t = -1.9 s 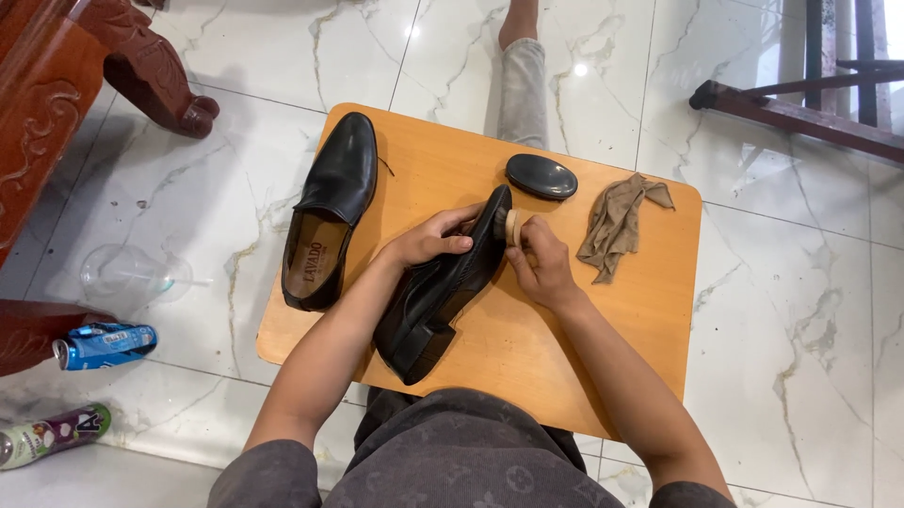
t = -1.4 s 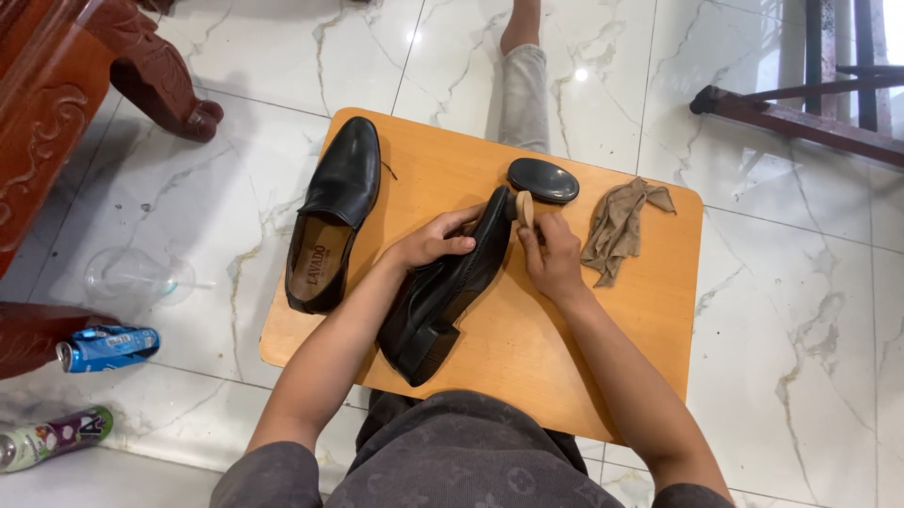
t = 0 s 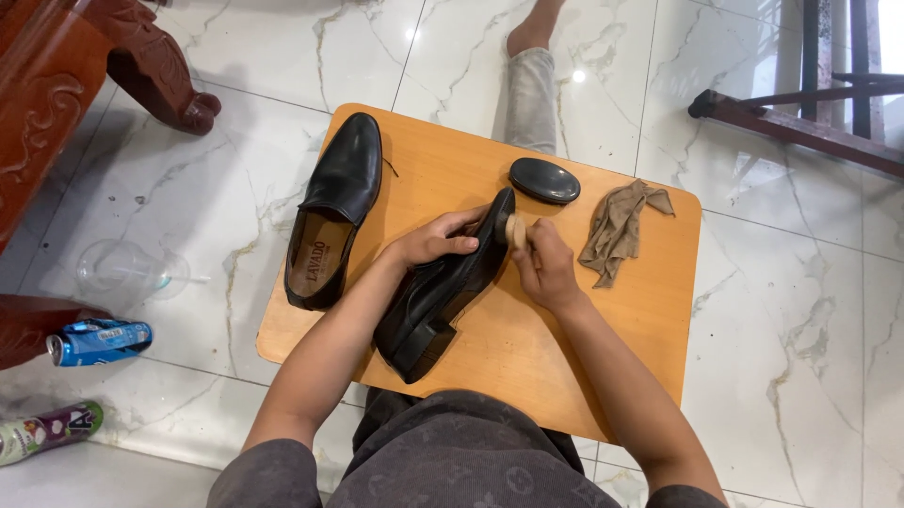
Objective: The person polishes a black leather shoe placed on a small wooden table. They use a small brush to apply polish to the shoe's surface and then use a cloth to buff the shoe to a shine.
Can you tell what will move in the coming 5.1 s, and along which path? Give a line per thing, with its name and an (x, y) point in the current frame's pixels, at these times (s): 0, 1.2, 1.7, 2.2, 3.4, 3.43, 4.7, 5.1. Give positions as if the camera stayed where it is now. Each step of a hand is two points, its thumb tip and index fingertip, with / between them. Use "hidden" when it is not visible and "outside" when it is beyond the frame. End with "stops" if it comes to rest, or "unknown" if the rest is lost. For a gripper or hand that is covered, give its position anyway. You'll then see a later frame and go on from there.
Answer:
black leather shoe: (442, 288) (442, 289) (441, 288) (445, 285) (446, 260) (444, 261) (443, 278) (442, 281)
small wooden-handled brush: (516, 234) (521, 221) (514, 227) (516, 225) (485, 257) (488, 246) (505, 241) (509, 229)
left hand: (476, 243)/(499, 210) (477, 244)/(500, 209) (473, 242)/(496, 209) (471, 238)/(496, 204) (444, 209)/(470, 194) (444, 209)/(469, 195) (446, 229)/(475, 165) (454, 234)/(486, 171)
right hand: (510, 248)/(518, 241) (516, 236)/(524, 235) (509, 241)/(519, 240) (515, 239)/(524, 241) (481, 271)/(499, 263) (487, 261)/(504, 256) (499, 257)/(510, 253) (508, 242)/(517, 244)

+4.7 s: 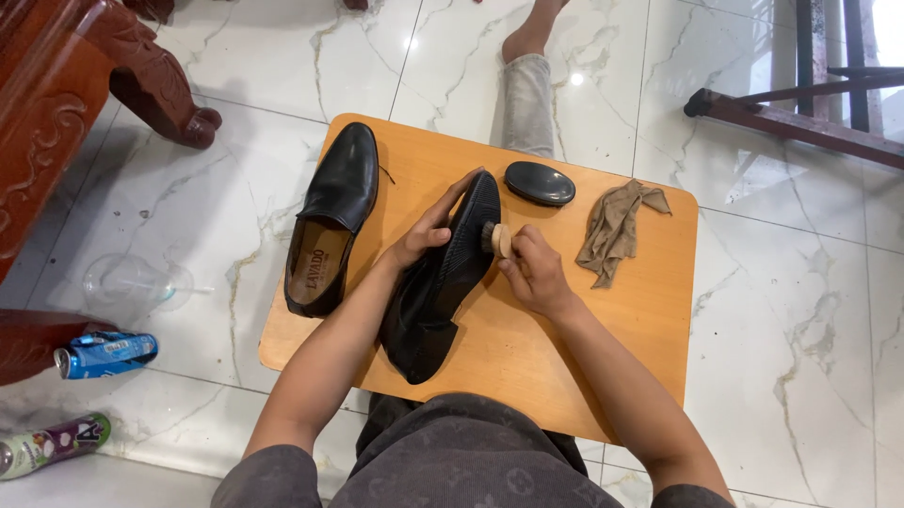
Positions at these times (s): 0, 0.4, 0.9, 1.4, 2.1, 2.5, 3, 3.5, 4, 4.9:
small wooden-handled brush: (501, 243) (507, 231) (507, 237) (511, 225) (523, 214) (517, 237) (510, 235) (516, 215) (509, 230) (505, 247)
left hand: (443, 232)/(471, 169) (450, 236)/(481, 174) (467, 241)/(491, 179) (462, 252)/(487, 187) (473, 247)/(499, 183) (473, 250)/(498, 186) (465, 253)/(491, 191) (470, 248)/(494, 182) stops
right hand: (496, 259)/(507, 255) (504, 243)/(514, 245) (504, 254)/(512, 249) (509, 237)/(517, 239) (519, 234)/(522, 239) (511, 252)/(516, 251) (502, 249)/(516, 248) (511, 234)/(522, 235) (503, 243)/(511, 242) (492, 262)/(507, 251)

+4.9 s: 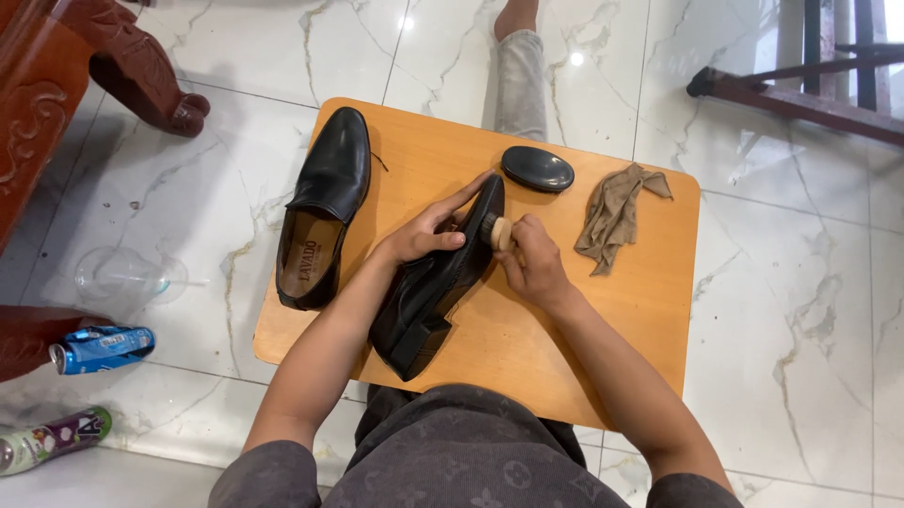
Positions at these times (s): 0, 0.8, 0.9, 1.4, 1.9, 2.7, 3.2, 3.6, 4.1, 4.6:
black leather shoe: (436, 281) (436, 284) (437, 283) (434, 287) (436, 277) (433, 277) (432, 273) (439, 275) (441, 266) (453, 249)
small wooden-handled brush: (501, 237) (510, 209) (510, 202) (511, 207) (519, 216) (556, 249) (584, 259) stops
black oval shoe polishing sponge: (537, 169) (537, 169) (537, 169) (537, 169) (537, 169) (537, 169) (537, 169) (523, 166) (492, 212) (504, 193)
left hand: (466, 234)/(490, 169) (467, 238)/(489, 173) (467, 238)/(491, 170) (468, 242)/(488, 177) (460, 232)/(479, 163) (458, 231)/(478, 161) (458, 229)/(477, 159) (463, 230)/(482, 187) (455, 219)/(463, 170) (461, 186)/(482, 144)
right hand: (488, 251)/(505, 239) (508, 227)/(517, 204) (514, 222)/(524, 184) (529, 218)/(513, 216) (519, 224)/(520, 218) (553, 247)/(567, 221) (561, 188)/(584, 175) (521, 186)/(534, 146) (490, 234)/(495, 176) (506, 203)/(509, 158)

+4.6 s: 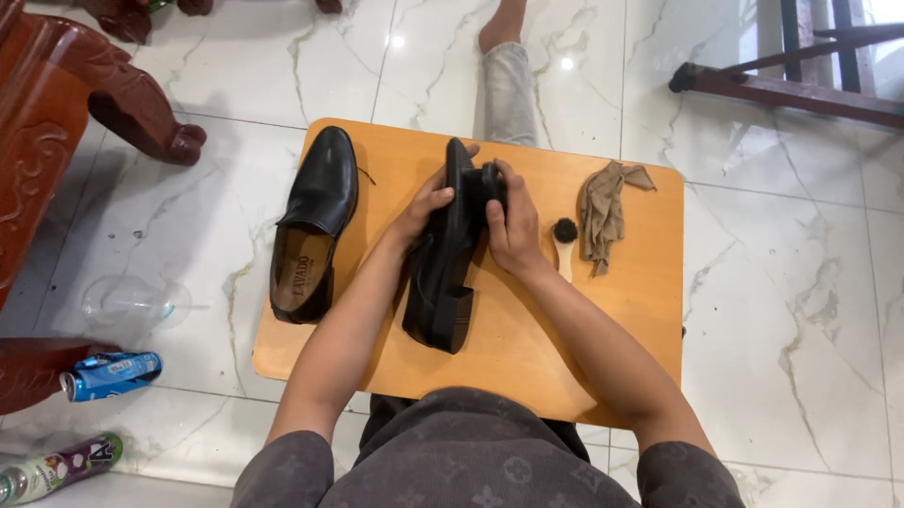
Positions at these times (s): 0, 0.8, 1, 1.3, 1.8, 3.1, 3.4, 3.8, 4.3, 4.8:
black leather shoe: (445, 251) (437, 264) stops
black oval shoe polishing sponge: (489, 192) (495, 181) (491, 205) (494, 196) (494, 184) (498, 190) (493, 192) (493, 193) (489, 212) (492, 196)
left hand: (450, 189)/(468, 148) (455, 208)/(483, 187) (454, 209)/(484, 191) (455, 208)/(486, 188) (454, 212)/(484, 185) (462, 221)/(488, 190) (459, 219)/(488, 192) (456, 219)/(483, 190) (455, 210)/(489, 179) (451, 211)/(480, 183)
right hand: (492, 203)/(494, 159) (502, 189)/(500, 159) (494, 218)/(493, 170) (490, 214)/(497, 165) (497, 197)/(497, 161) (501, 205)/(499, 166) (497, 206)/(496, 166) (495, 210)/(494, 171) (481, 234)/(486, 183) (492, 210)/(495, 175)

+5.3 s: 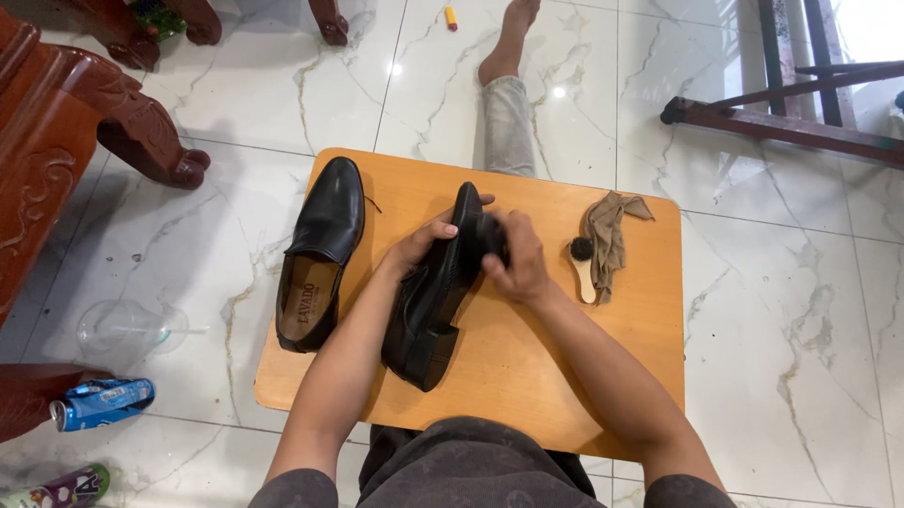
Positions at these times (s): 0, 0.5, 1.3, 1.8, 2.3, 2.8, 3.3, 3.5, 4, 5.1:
black leather shoe: (432, 289) (431, 289) (433, 282) (435, 275) (436, 275) (439, 272) (445, 271) (444, 271) (445, 273) (433, 282)
black oval shoe polishing sponge: (489, 240) (484, 238) (481, 230) (472, 257) (473, 260) (474, 253) (483, 242) (480, 255) (481, 243) (486, 220)
left hand: (453, 234)/(488, 197) (449, 229)/(484, 198) (445, 223)/(476, 185) (438, 218)/(470, 177) (434, 217)/(461, 176) (438, 209)/(456, 173) (435, 211)/(451, 170) (431, 210)/(449, 170) (433, 213)/(451, 172) (448, 204)/(471, 185)
right hand: (481, 260)/(486, 213) (478, 258)/(484, 213) (477, 248)/(483, 212) (466, 286)/(467, 228) (471, 286)/(467, 232) (473, 272)/(470, 216) (482, 256)/(476, 217) (469, 276)/(466, 229) (471, 262)/(491, 237) (477, 233)/(496, 213)

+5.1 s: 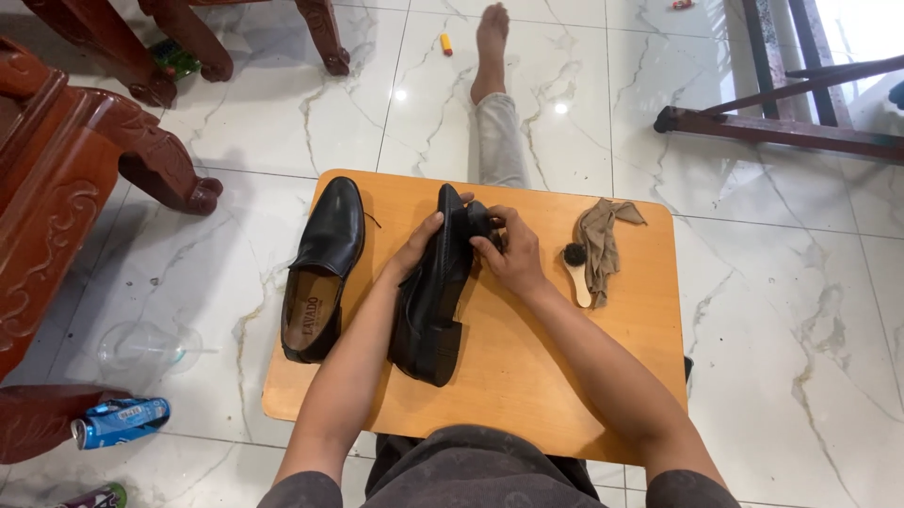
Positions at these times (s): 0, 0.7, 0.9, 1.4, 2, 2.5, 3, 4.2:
left hand: (442, 213)/(465, 194) (452, 229)/(470, 212) (451, 227)/(469, 213) (450, 232)/(470, 216) (449, 230)/(468, 218) (447, 235)/(467, 224) (453, 239)/(471, 226) (452, 237)/(473, 237)
right hand: (471, 238)/(489, 219) (473, 252)/(482, 213) (477, 239)/(485, 209) (487, 236)/(489, 204) (488, 237)/(488, 194) (477, 247)/(484, 199) (489, 237)/(491, 194) (488, 226)/(492, 193)

